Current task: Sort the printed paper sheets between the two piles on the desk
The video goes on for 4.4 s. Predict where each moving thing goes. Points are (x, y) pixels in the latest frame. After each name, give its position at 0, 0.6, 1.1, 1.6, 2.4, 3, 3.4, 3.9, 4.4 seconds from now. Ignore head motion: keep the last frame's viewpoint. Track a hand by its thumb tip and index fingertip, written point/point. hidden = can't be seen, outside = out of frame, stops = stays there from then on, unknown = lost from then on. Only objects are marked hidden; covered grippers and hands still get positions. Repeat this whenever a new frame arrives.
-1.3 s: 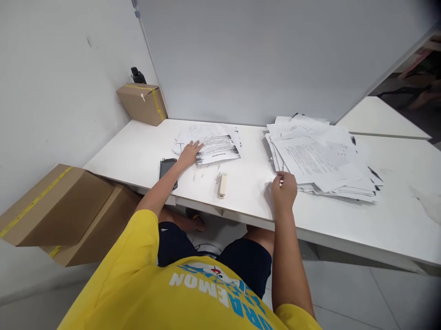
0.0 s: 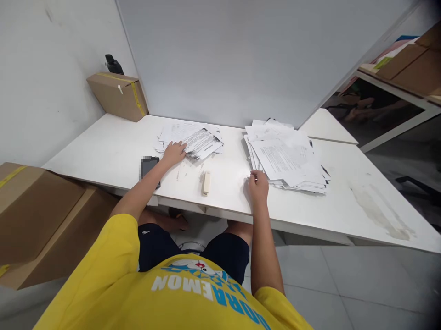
printed sheet with black smudged edges: (201, 144) (203, 137) hidden hidden (201, 143) (203, 145) (210, 145) (227, 149) (258, 160)
right hand: (254, 177)/(251, 174) (253, 172)/(250, 169) (252, 171)/(248, 169) (253, 172)/(249, 169) (253, 175)/(250, 172) (253, 175)/(249, 172) (242, 172)/(240, 167) (245, 157)/(250, 151) (271, 161)/(282, 158)

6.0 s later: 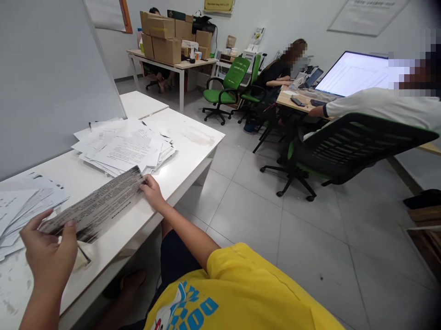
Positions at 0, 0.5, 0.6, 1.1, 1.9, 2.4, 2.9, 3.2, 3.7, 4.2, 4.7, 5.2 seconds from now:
printed sheet with black smudged edges: (98, 205) (103, 211) (101, 211) (127, 261) (114, 277) (108, 285) (104, 279) (93, 298) (81, 319) (88, 299) (90, 293) (84, 292)
left hand: (79, 222)/(51, 208) (86, 226)/(47, 211) (82, 233)/(35, 221) (99, 269)/(53, 267) (88, 280)/(76, 268) (88, 268)/(88, 248) (87, 269)/(86, 245) (81, 267)/(77, 247) (93, 252)/(81, 237) (94, 254)/(92, 234) (84, 256)/(88, 239) (82, 258)/(87, 241)
right hand: (139, 185)/(141, 183) (143, 186)/(144, 182) (140, 186)/(141, 185) (160, 222)/(158, 222) (163, 223)/(158, 211) (164, 224)/(159, 212) (163, 220)/(159, 207) (164, 223)/(160, 209) (168, 223)/(165, 209) (166, 223)/(163, 210) (165, 221)/(161, 209) (168, 215)/(165, 202)

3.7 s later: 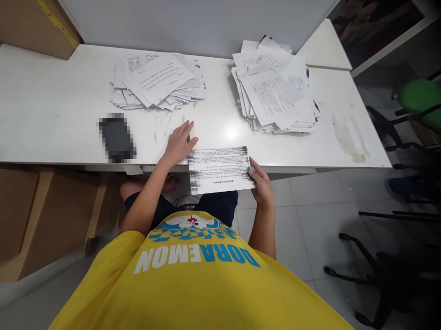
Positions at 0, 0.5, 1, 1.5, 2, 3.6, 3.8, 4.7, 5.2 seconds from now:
printed sheet with black smudged edges: (220, 170) (223, 164) (224, 163) (231, 160) (244, 147) (263, 74) (261, 70) stops
left hand: (198, 138)/(195, 122) (199, 140)/(201, 126) (195, 135)/(197, 127) (192, 135)/(195, 128) (193, 136)/(195, 128) (192, 140)/(194, 129) (191, 139)/(193, 129) (153, 109)/(146, 94) (152, 109)/(157, 111)
right hand: (248, 170)/(249, 157) (247, 168)/(247, 157) (248, 166)/(247, 155) (255, 165)/(255, 153) (266, 162)/(269, 151) (266, 102)/(285, 96) (260, 116)/(279, 120) (256, 121)/(267, 115) (254, 121)/(261, 112)

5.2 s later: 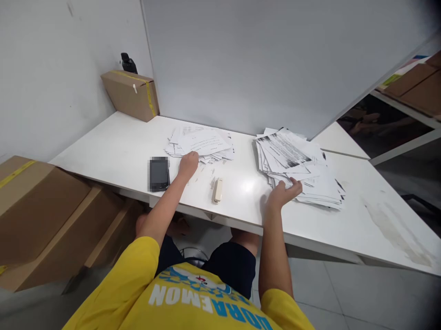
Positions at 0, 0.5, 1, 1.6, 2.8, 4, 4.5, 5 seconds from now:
white sheet with a few text lines: (205, 143) (215, 151) (230, 161) (229, 164) (256, 163) (245, 224) (244, 225) (280, 213)
left hand: (195, 157)/(197, 159) (203, 160)/(203, 161) (210, 164)/(211, 166) (210, 167)/(215, 152) (210, 165)/(212, 160) (228, 190)/(231, 187) (229, 194)/(233, 193) (228, 187)/(232, 182)
right hand: (282, 184)/(289, 178) (277, 179)/(279, 173) (249, 177)/(249, 169) (248, 181)/(245, 176) (272, 180)/(270, 178) (275, 243)/(272, 233) (275, 240)/(271, 232) (298, 242)/(300, 235)

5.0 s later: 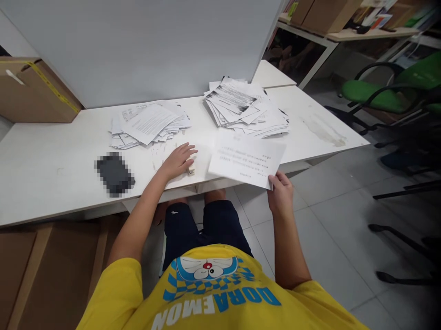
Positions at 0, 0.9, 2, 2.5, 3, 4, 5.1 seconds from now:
white sheet with a few text lines: (247, 159) (244, 104) stops
white sheet with printed paragraphs: (149, 122) (149, 122) (165, 127) (169, 128) (167, 127) (162, 124) (170, 110)
left hand: (194, 158)/(197, 152) (181, 148)/(186, 148) (162, 145)/(164, 138) (159, 145)/(161, 133) (160, 142)/(164, 137) (153, 142)/(151, 131) (160, 134)/(163, 119)
right hand: (268, 176)/(267, 170) (253, 134)/(262, 130) (249, 139)/(251, 136) (248, 139)/(250, 137) (248, 140)/(249, 137) (249, 140)/(249, 138) (248, 129)/(247, 126)

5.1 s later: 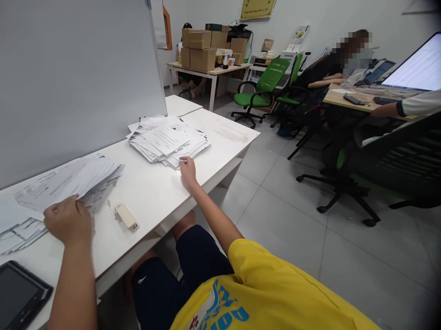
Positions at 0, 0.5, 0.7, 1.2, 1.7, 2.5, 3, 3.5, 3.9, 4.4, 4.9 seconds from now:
white sheet with printed paragraphs: (86, 179) (90, 180) (90, 184) (91, 179) (102, 182) (129, 189) (106, 184) (118, 181) (126, 178) (124, 179) (164, 237)
left hand: (85, 207)/(85, 189) (88, 203)/(89, 187) (81, 202)/(85, 188) (93, 204)/(71, 192) (98, 201)/(51, 196) (108, 203)/(88, 191) (73, 203)/(74, 208) unknown
right hand: (181, 162)/(179, 159) (181, 162)/(179, 160) (181, 162)/(180, 160) (182, 163)/(181, 161) (183, 165)/(181, 163) (182, 168)/(181, 166) (181, 168)/(180, 166) (181, 168)/(180, 166) (181, 168)/(180, 167) (182, 167)/(180, 166) (187, 218)/(182, 218)

